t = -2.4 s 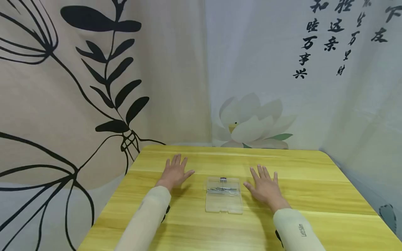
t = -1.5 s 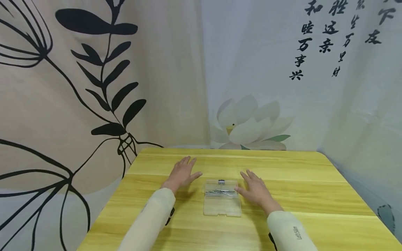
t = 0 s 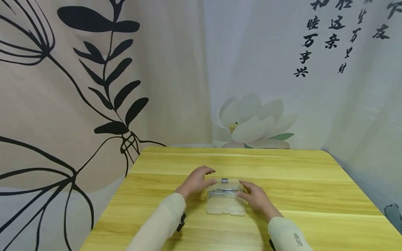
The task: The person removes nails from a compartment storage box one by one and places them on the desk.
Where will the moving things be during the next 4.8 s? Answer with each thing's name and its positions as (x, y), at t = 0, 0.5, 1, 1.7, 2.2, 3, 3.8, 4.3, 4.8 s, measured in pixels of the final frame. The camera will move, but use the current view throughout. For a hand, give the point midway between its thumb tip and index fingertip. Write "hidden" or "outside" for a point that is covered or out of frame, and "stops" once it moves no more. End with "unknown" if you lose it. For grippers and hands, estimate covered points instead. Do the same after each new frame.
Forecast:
thin silver metal nail: hidden hidden hidden hidden hidden hidden (222, 191) (217, 176) (193, 170)
left hand: (212, 176) (214, 180) (218, 185) (216, 188) (215, 189) (216, 191) (217, 189) (212, 176) (189, 170)

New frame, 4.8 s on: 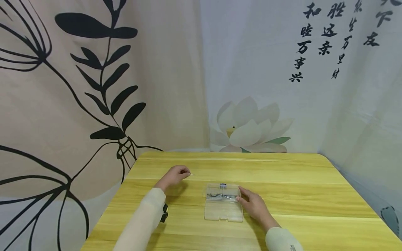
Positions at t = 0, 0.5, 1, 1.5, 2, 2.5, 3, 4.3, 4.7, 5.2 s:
thin silver metal nail: (191, 174) (187, 177) (187, 179) (188, 181) (187, 181) (187, 181) (186, 181) hidden (185, 181) (185, 181)
left hand: (186, 174) (182, 177) (183, 179) (184, 181) (179, 182) (179, 181) (178, 179) (206, 186) (208, 191) (210, 193)

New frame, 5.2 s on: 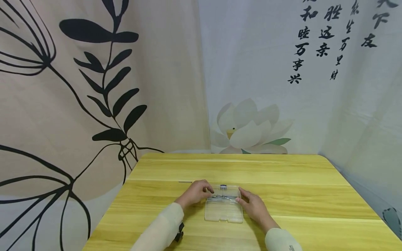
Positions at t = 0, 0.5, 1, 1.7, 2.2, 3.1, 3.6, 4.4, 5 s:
thin silver metal nail: hidden hidden (218, 196) (216, 191) (207, 182) (187, 182) stops
left hand: (209, 194) (211, 196) (210, 197) (208, 191) (197, 183) (179, 182) stops

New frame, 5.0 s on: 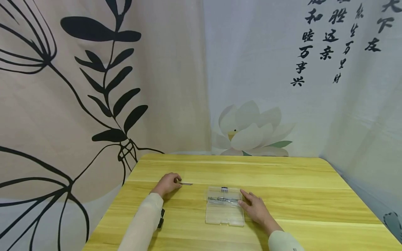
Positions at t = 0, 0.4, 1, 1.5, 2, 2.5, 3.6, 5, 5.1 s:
thin silver metal nail: hidden hidden hidden hidden hidden hidden (227, 200) (217, 193) (216, 194)
left hand: (178, 183) (181, 178) (202, 180) (216, 191) (220, 197) (221, 199) (220, 200) (215, 188) (213, 188)

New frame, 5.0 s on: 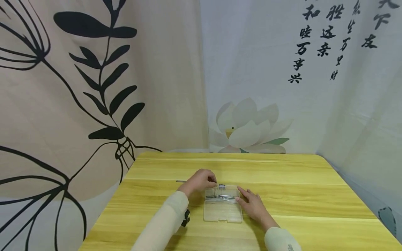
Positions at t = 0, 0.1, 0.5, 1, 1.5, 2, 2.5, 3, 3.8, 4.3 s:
thin silver metal nail: (215, 190) (214, 191) (209, 193) (210, 193) (211, 194) (207, 192) (193, 187) (182, 186) (183, 183) (184, 183)
left hand: (213, 185) (211, 185) (202, 188) (202, 191) (203, 191) (197, 191) (183, 186) (173, 185) (175, 183) (175, 181)

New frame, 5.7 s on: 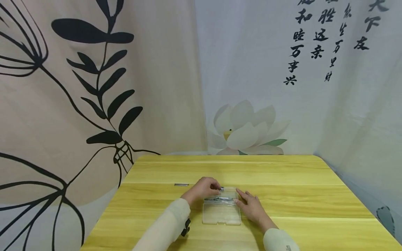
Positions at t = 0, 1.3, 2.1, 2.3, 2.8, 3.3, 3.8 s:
thin silver metal nail: hidden hidden (225, 197) (225, 196) (218, 188) (204, 186) (186, 189)
left hand: (216, 192) (219, 200) (219, 199) (218, 195) (212, 187) (197, 186) (179, 190)

